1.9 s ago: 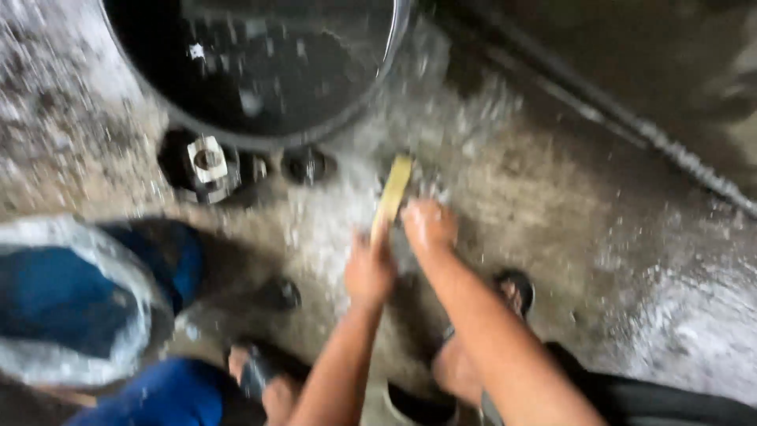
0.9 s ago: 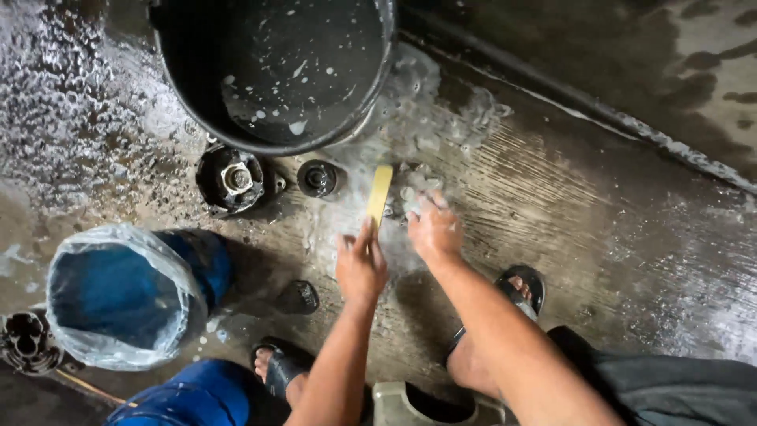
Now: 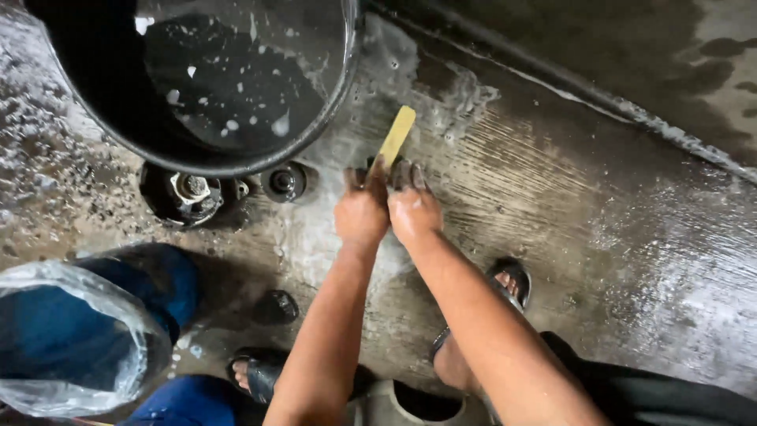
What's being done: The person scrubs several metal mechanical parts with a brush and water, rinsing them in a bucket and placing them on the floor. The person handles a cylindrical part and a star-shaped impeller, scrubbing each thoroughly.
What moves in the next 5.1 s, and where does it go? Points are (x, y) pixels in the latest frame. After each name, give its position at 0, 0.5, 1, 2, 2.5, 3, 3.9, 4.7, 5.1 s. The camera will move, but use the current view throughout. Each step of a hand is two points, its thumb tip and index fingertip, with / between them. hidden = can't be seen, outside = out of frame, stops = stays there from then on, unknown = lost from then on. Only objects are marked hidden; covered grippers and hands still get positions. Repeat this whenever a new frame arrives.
yellow scrub brush: (393, 141) (378, 162) (369, 197) (383, 148) (363, 226) (384, 221) (387, 184) (373, 195) (358, 206)
star-shaped metal impeller: (390, 180) (386, 181) (387, 187) (386, 179) (391, 203) (387, 193) (386, 194) (380, 205) (376, 204)
left hand: (382, 182)/(382, 157) (373, 214)/(370, 193) (366, 251)/(364, 212) (385, 198)/(378, 174) (364, 263)/(358, 244) (383, 265)/(380, 243) (378, 222)/(377, 201) (372, 235)/(370, 211) (357, 246)/(357, 225)
right hand: (399, 181)/(400, 191) (392, 195)/(395, 199) (388, 207)/(395, 205) (398, 195)/(399, 199) (389, 229)/(402, 207) (390, 231)/(393, 204) (395, 214)/(405, 183) (392, 221)/(398, 209) (392, 214)/(395, 202)

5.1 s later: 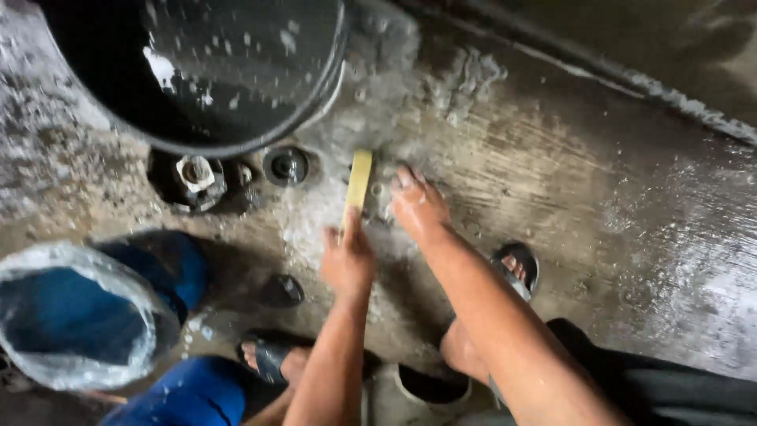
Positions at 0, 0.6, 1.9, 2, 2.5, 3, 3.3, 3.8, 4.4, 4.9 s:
yellow scrub brush: (357, 189) (360, 152) (346, 203) (346, 184) (349, 248) (400, 181) (393, 165) (402, 156) (366, 218) (356, 216)
star-shaped metal impeller: (378, 189) (378, 188) (375, 169) (374, 176) (383, 202) (388, 191) (388, 185) (390, 189) (378, 196) (375, 194)
left hand: (357, 229)/(357, 208) (365, 201)/(357, 172) (340, 249)/(340, 219) (340, 226)/(342, 199) (348, 291)/(344, 267) (386, 218)/(388, 197) (380, 210)/(380, 180) (393, 199)/(390, 171) (361, 259)/(360, 237) (342, 250)/(348, 225)
right hand: (395, 199)/(398, 187) (399, 196)/(399, 189) (379, 199)/(394, 180) (374, 198)/(393, 180) (395, 236)/(404, 213) (395, 231)/(393, 206) (400, 234)/(404, 219) (399, 233)/(397, 212) (393, 231)/(390, 203) (394, 227)/(387, 206)

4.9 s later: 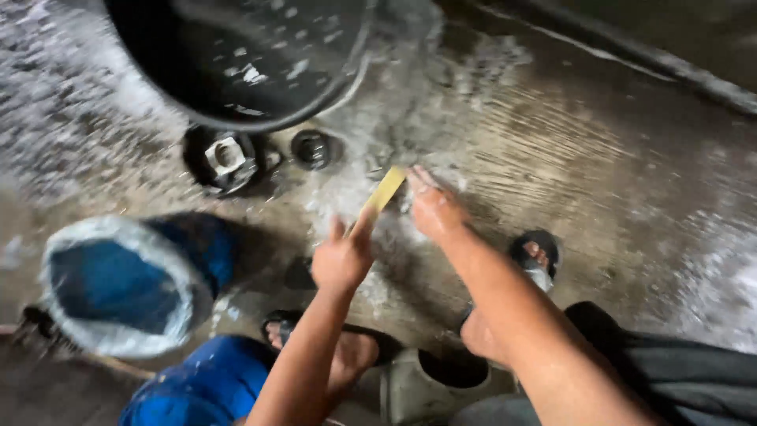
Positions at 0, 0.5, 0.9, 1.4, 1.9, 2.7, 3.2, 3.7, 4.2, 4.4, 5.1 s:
yellow scrub brush: (380, 198) (390, 200) (388, 210) (377, 194) (390, 208) (400, 212) (392, 132) (377, 166) (378, 205) (384, 223) (398, 150)
star-shaped metal impeller: (396, 180) (402, 169) (396, 171) (399, 176) (396, 170) (397, 167) (396, 167) (394, 160) (410, 199) (414, 201) (404, 197)
left hand: (366, 231)/(372, 207) (378, 236)/(381, 221) (372, 249)/(376, 232) (371, 224)/(366, 206) (377, 244)/(378, 221) (398, 249)/(392, 226) (392, 173)/(384, 146) (380, 199)/(375, 180) (382, 243)/(365, 215) (388, 256)/(371, 235) (400, 185)/(388, 167)
right hand: (414, 212)/(408, 192) (421, 200)/(413, 179) (422, 194)/(409, 166) (426, 198)/(419, 172) (420, 194)/(407, 176) (417, 190)/(401, 165) (411, 191)/(400, 172) (393, 193)/(390, 168) (425, 226)/(428, 213) (431, 226)/(428, 197) (419, 205)/(419, 200)

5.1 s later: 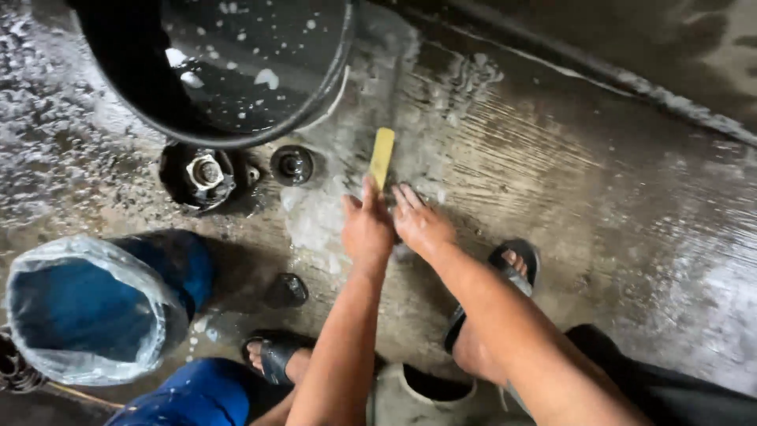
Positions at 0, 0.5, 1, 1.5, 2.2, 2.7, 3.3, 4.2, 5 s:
yellow scrub brush: (380, 163) (384, 198) (378, 232) (375, 221) (378, 238) (374, 229) (385, 210) (385, 167) (373, 173)
star-shaped metal impeller: (387, 209) (393, 210) (398, 197) (395, 198) (392, 198) (397, 197) (398, 196) (397, 185) (390, 185)
left hand: (382, 198)/(370, 180) (387, 245)/(372, 216) (375, 275)/(365, 244) (363, 265)/(360, 234) (360, 277)/(361, 253) (365, 266)/(357, 242) (386, 249)/(375, 226) (381, 218)/(377, 184) (378, 215)/(371, 191)
right hand: (402, 218)/(402, 213) (407, 217)/(406, 209) (406, 228)/(408, 201) (398, 228)/(404, 193) (399, 223)/(402, 189) (398, 220)/(408, 193) (410, 207)/(406, 187) (407, 195)/(414, 184) (403, 194)/(409, 184)

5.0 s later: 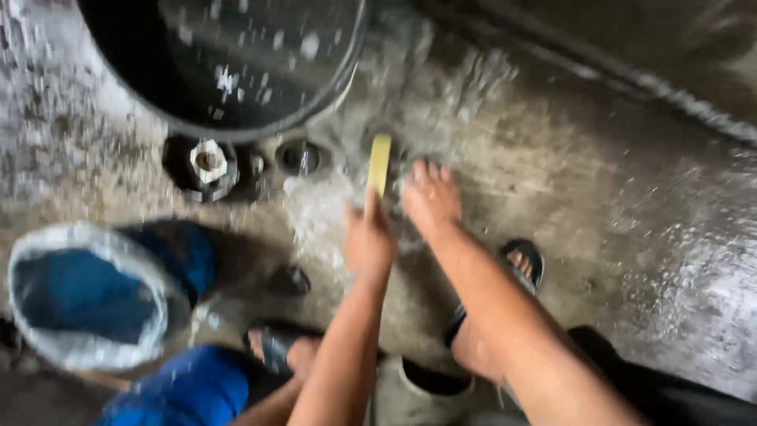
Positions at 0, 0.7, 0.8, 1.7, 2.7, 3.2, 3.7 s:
yellow scrub brush: (377, 169) (386, 198) (377, 185) (375, 196) (376, 174) (353, 211) (355, 218)
left hand: (381, 213)/(374, 188) (391, 243)/(382, 219) (388, 227)/(376, 204) (381, 239)/(372, 211) (362, 220)/(365, 192) (340, 249)/(343, 226) (341, 251)/(343, 227)
right hand: (407, 191)/(413, 181) (415, 199)/(420, 188) (408, 205)/(413, 184) (399, 208)/(414, 186) (402, 197)/(412, 178) (412, 190)/(409, 186) (421, 192)/(408, 180)

